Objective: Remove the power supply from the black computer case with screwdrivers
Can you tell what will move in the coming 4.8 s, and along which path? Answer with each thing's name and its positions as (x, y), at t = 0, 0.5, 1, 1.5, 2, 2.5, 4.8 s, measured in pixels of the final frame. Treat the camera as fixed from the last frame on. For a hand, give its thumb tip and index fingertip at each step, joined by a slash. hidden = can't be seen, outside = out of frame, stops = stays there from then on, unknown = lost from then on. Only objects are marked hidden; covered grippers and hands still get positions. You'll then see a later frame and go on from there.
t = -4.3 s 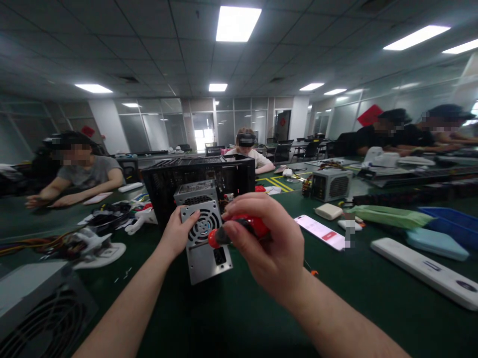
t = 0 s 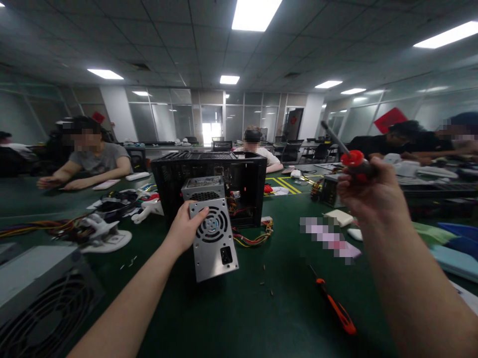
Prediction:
red and black screwdriver: (354, 162) (276, 239) (247, 244) (248, 244) (243, 241) (243, 255) hidden
right hand: (367, 148)/(354, 150) (271, 234)/(306, 232) (248, 238)/(268, 247) (249, 239)/(268, 246) (253, 240)/(263, 236) (253, 258)/(256, 243) unknown

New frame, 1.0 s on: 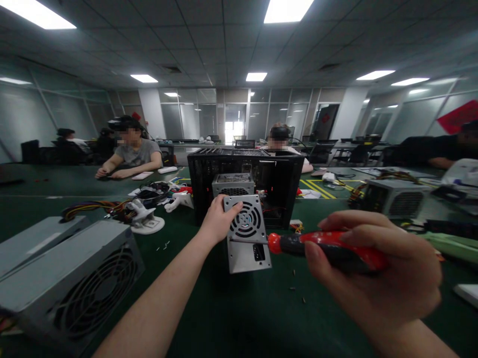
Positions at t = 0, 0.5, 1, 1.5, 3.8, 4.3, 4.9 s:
red and black screwdriver: (300, 245) (300, 244) (296, 241) (298, 255) hidden (300, 247) (306, 248)
right hand: (301, 238)/(329, 250) (300, 239)/(328, 249) (307, 241)/(326, 237) (311, 260)/(315, 245) unknown

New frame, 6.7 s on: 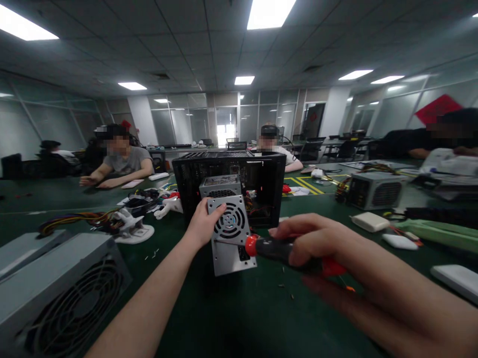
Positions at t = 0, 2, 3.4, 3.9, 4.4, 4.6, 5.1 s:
red and black screwdriver: (272, 250) (240, 267) (274, 232) (273, 232) (271, 225) stops
right hand: (308, 283)/(290, 273) outside/(224, 325) (288, 220)/(287, 213) (292, 237)/(279, 204) (284, 205)/(281, 193) (285, 201)/(277, 196) (293, 224)/(283, 214)

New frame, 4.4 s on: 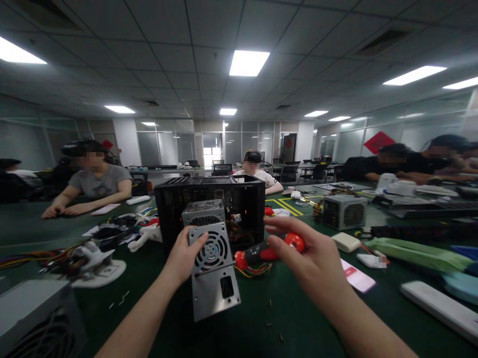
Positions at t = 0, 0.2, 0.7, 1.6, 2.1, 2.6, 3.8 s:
red and black screwdriver: (253, 256) (252, 251) (252, 255) (249, 262) (253, 257) (246, 273) (254, 276)
right hand: (263, 235)/(261, 222) (265, 230)/(258, 225) (272, 255)/(263, 244) (270, 264)/(259, 237) (263, 249)/(263, 235) (279, 297)/(254, 279) (284, 295)/(266, 281)

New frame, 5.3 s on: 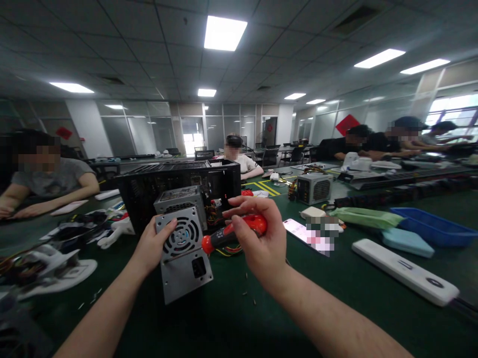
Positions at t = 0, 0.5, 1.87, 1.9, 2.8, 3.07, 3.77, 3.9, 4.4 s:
red and black screwdriver: (220, 239) (209, 254) (220, 238) (221, 238) (242, 198) (256, 226) (242, 280) stops
orange and black screwdriver: (272, 296) (272, 296) (272, 296) (272, 296) (272, 296) (272, 296) (300, 291) (296, 287) (251, 240)
right hand: (229, 216)/(236, 215) (229, 268)/(221, 245) (230, 217)/(239, 220) (231, 216)/(238, 218) (316, 190)/(315, 172) (281, 236)/(279, 220) (305, 294)/(304, 284) unknown

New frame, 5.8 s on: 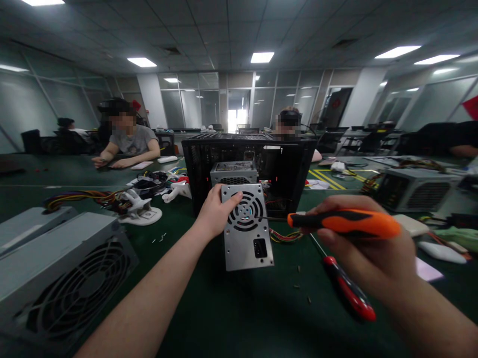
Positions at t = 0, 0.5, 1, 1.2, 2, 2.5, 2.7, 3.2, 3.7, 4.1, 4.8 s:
orange and black screwdriver: (317, 221) (306, 219) (302, 222) (302, 219) (306, 214) (298, 214) (297, 213) (298, 213) (304, 214) (309, 215) (315, 216)
left hand: (239, 193)/(233, 193) (239, 192)/(233, 193) (236, 189)/(232, 187) (236, 189)/(231, 187) (240, 191)/(233, 192) (236, 188)/(231, 186) (236, 188)/(231, 186) (238, 188)/(231, 187) (233, 186)/(227, 184) (219, 181)/(212, 178) (300, 339)/(292, 324)
right hand: (308, 227)/(311, 216) (299, 222)/(305, 216) (294, 228)/(302, 215) (299, 220)/(307, 212) (298, 206)/(307, 208) (298, 202)/(303, 206) (296, 203)/(301, 206) (295, 203)/(298, 205) (303, 201)/(301, 203) stops

